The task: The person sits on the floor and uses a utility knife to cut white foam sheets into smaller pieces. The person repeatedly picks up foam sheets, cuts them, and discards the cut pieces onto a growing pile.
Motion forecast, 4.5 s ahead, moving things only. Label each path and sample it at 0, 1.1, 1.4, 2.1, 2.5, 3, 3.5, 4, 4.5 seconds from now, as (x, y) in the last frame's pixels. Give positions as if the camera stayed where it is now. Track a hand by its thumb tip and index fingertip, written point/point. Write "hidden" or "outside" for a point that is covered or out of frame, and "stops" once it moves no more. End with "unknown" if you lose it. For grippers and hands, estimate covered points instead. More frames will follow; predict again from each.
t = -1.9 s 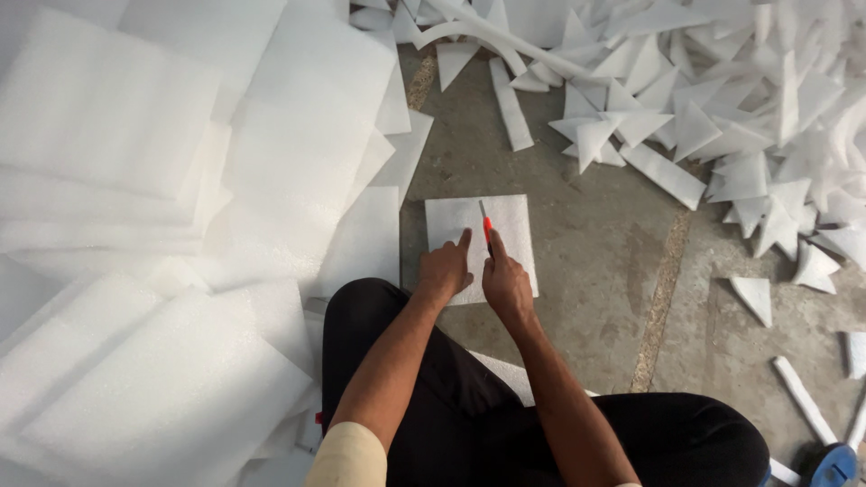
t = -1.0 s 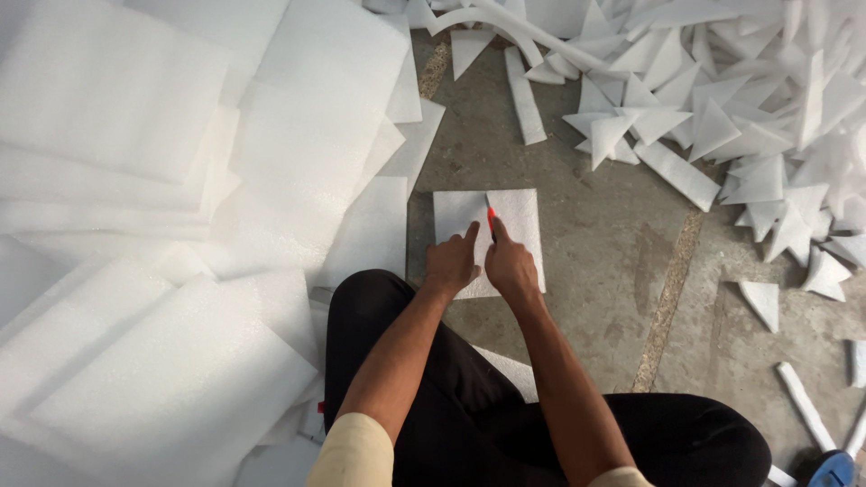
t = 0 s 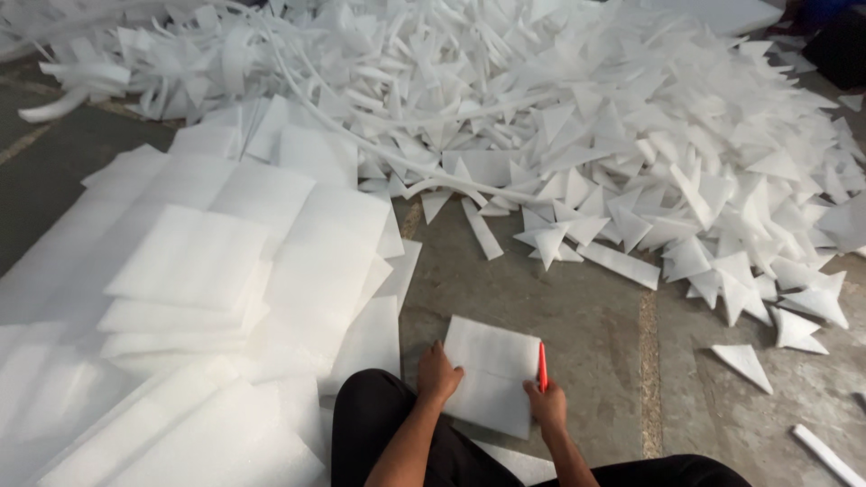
orange utility knife: (543, 367) (530, 366) (512, 372) (514, 374) (585, 358) (546, 354) (591, 356) (551, 358) (546, 361)
white foam square: (490, 375) (484, 368) (482, 385) (497, 400) (452, 348) (521, 426) hidden hidden hidden
white foam square: (187, 260) (187, 260) (187, 260) (187, 260) (187, 260) (187, 260) (187, 260) (187, 260) (230, 252)
left hand: (463, 368)/(440, 342) (479, 372)/(473, 353) (469, 361)/(468, 346) (493, 416)/(496, 383) (460, 350)/(452, 339) (521, 440)/(518, 384) (500, 220)/(475, 177) (261, 286)/(214, 257) (252, 283)/(253, 266)
right hand: (528, 379)/(536, 375) (511, 376)/(515, 369) (494, 389)/(495, 388) (504, 410)/(515, 372) (543, 371)/(558, 371) (546, 368)/(552, 366) (577, 360)/(572, 360) (537, 368)/(539, 369) (534, 372)/(536, 368)

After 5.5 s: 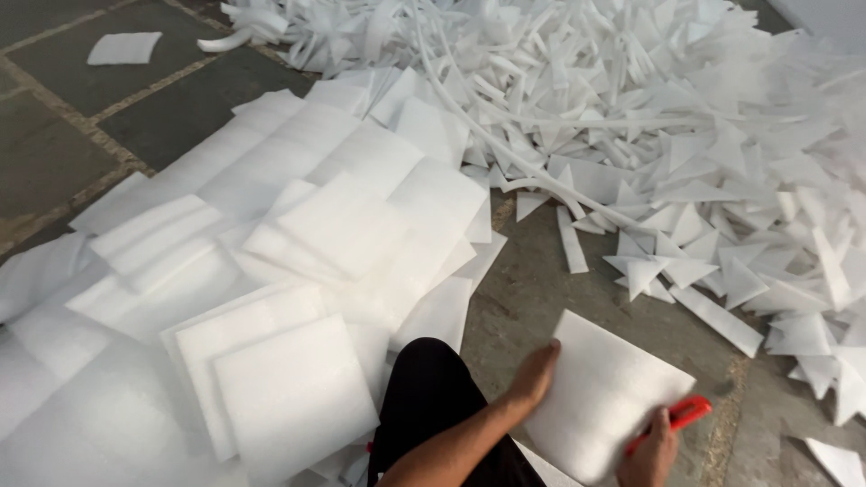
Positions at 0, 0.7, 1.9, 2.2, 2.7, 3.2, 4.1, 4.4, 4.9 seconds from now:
orange utility knife: (681, 417) (616, 391) (534, 300) (536, 344) (557, 436) (550, 408) (541, 304) (538, 300) (546, 412)
white foam square: (605, 396) (528, 351) (532, 345) (530, 340) (536, 331) (534, 349) stops
left hand: (559, 343)/(560, 350) (513, 354)/(507, 323) (508, 369)/(518, 327) (509, 372)/(516, 326) (512, 356)/(515, 340) (506, 353)/(512, 338) (520, 373)/(518, 326) stops
right hand: (655, 404)/(641, 403) (597, 406)/(610, 392) (534, 319)/(537, 295) (537, 363)/(540, 339) (558, 472)/(562, 430) (547, 438)/(559, 402) (541, 328)/(546, 303) (540, 321)/(543, 297) (551, 438)/(550, 407)

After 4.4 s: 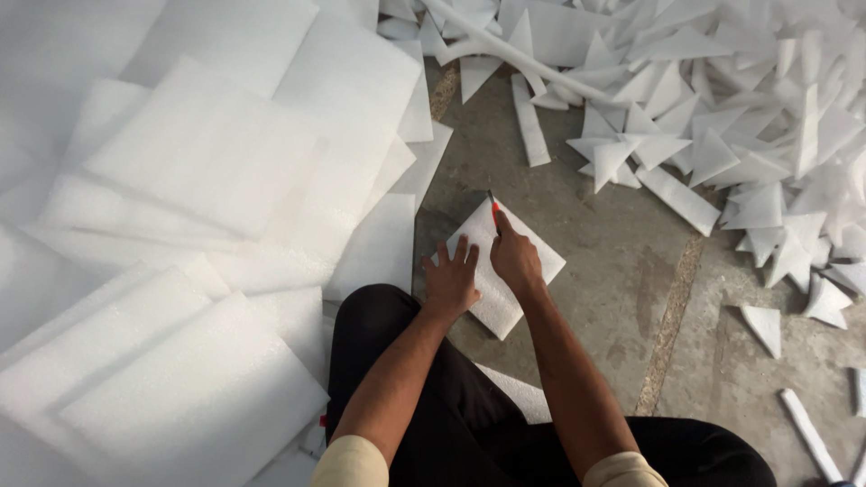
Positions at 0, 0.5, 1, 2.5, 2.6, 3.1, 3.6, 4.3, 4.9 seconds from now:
orange utility knife: (495, 214) (508, 342) (510, 286) (507, 307) (505, 284) (502, 241) (507, 329) (549, 300) (524, 305)
white foam square: (495, 268) (494, 264) (498, 265) (497, 266) (495, 267) (497, 268) (496, 265) (499, 293) (502, 299)
left hand: (476, 295)/(473, 245) (475, 294)/(473, 244) (483, 299)/(478, 250) (481, 290)/(477, 261) (484, 292)/(481, 251) (485, 291)/(484, 247) (484, 289)/(482, 246) (468, 290)/(453, 256) (513, 290)/(509, 271)
right hand: (498, 240)/(500, 210) (514, 369)/(512, 335) (514, 319)/(521, 286) (510, 339)/(517, 306) (507, 315)/(514, 283) (501, 266)/(509, 235) (513, 362)/(514, 325) (529, 307)/(546, 297) (515, 302)/(503, 296)

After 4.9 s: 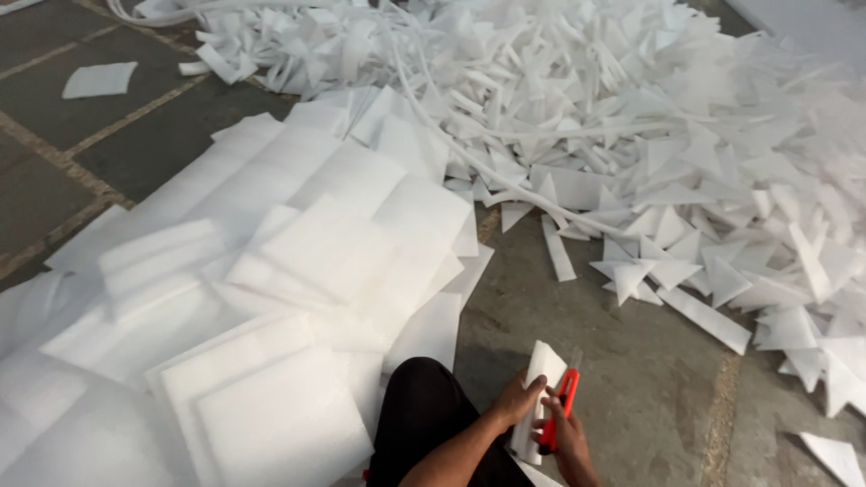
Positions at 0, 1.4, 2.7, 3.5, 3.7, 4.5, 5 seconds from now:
orange utility knife: (562, 403) (567, 415) (590, 403) (596, 396) (583, 397) (566, 384) (527, 315)
white foam square: (540, 395) (540, 433) (568, 447) hidden hidden hidden hidden
white foam square: (329, 249) (329, 249) (329, 249) (329, 249) (342, 258) (526, 352) (522, 341)
left hand: (548, 383)/(545, 369) (539, 408)/(539, 396) (566, 449)/(572, 410) (423, 289)/(399, 240) (352, 294)/(349, 261) (511, 383)/(519, 348) (511, 390)/(511, 333)
right hand: (552, 397)/(542, 395) (548, 428)/(558, 413) (588, 407)/(591, 408) (577, 406)/(580, 402) (573, 413)/(578, 406) (560, 409)/(576, 381) (527, 345)/(532, 314)

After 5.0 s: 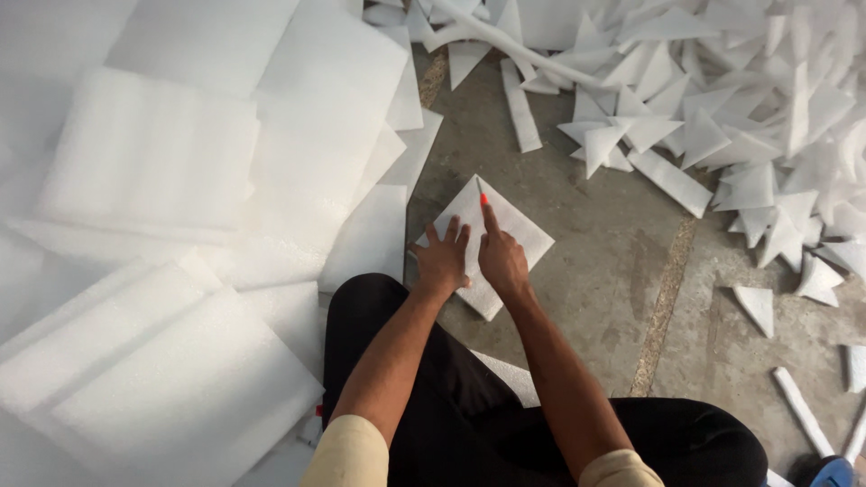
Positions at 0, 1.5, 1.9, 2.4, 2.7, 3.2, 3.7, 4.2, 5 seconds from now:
orange utility knife: (484, 204) (493, 249) (480, 195) (499, 332) (505, 327) (487, 222) (493, 268) (512, 327) (490, 219)
left hand: (466, 288)/(465, 225) (469, 282)/(465, 228) (469, 281)/(464, 226) (469, 280)/(465, 228) (476, 277)/(461, 235) (473, 283)/(466, 230) (473, 280)/(467, 229) (462, 260)/(459, 256) (476, 277)/(470, 223)
right hand: (485, 240)/(491, 203) (495, 279)/(501, 244) (483, 223)/(484, 191) (507, 362)/(502, 325) (512, 361)/(514, 322) (489, 252)/(494, 219) (497, 297)/(496, 267) (516, 362)/(522, 323) (490, 248)/(498, 216)

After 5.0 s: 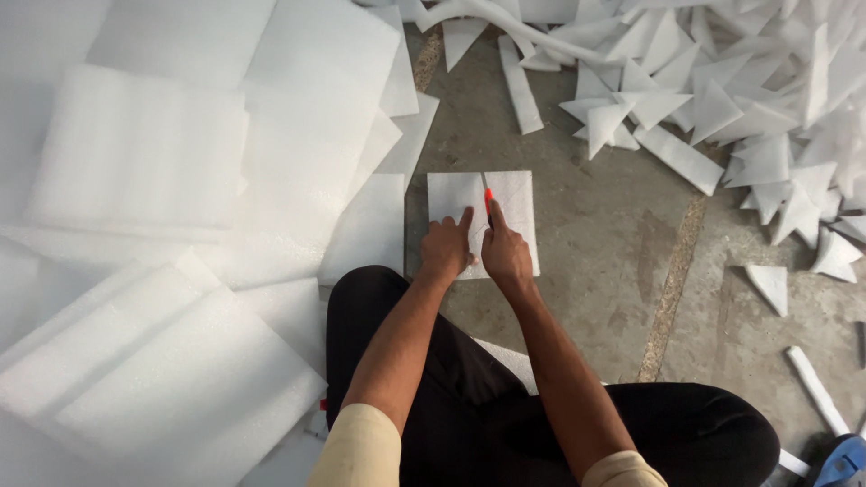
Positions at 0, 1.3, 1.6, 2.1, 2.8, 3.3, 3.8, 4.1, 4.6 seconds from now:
orange utility knife: (489, 202) (551, 259) (557, 264) (546, 275) (513, 289) (526, 267) (550, 266) (639, 266) (574, 265)
white foam square: (483, 225) (502, 249) (499, 263) (508, 264) (489, 284) (505, 287) (527, 326) (608, 231) hidden
left hand: (476, 262)/(468, 206) (476, 273)/(482, 233) (473, 251)/(452, 219) (514, 261)/(499, 238) (490, 264)/(486, 251) (501, 298)/(498, 264) (531, 340)/(536, 287) (603, 230)/(639, 176) (289, 204)/(244, 128)
right hand: (489, 232)/(497, 198) (549, 282)/(554, 274) (544, 277)/(542, 278) (530, 279)/(526, 268) (500, 307)/(515, 286) (507, 298)/(526, 275) (554, 280)/(555, 276) (625, 277)/(603, 275) (554, 274)/(552, 276)

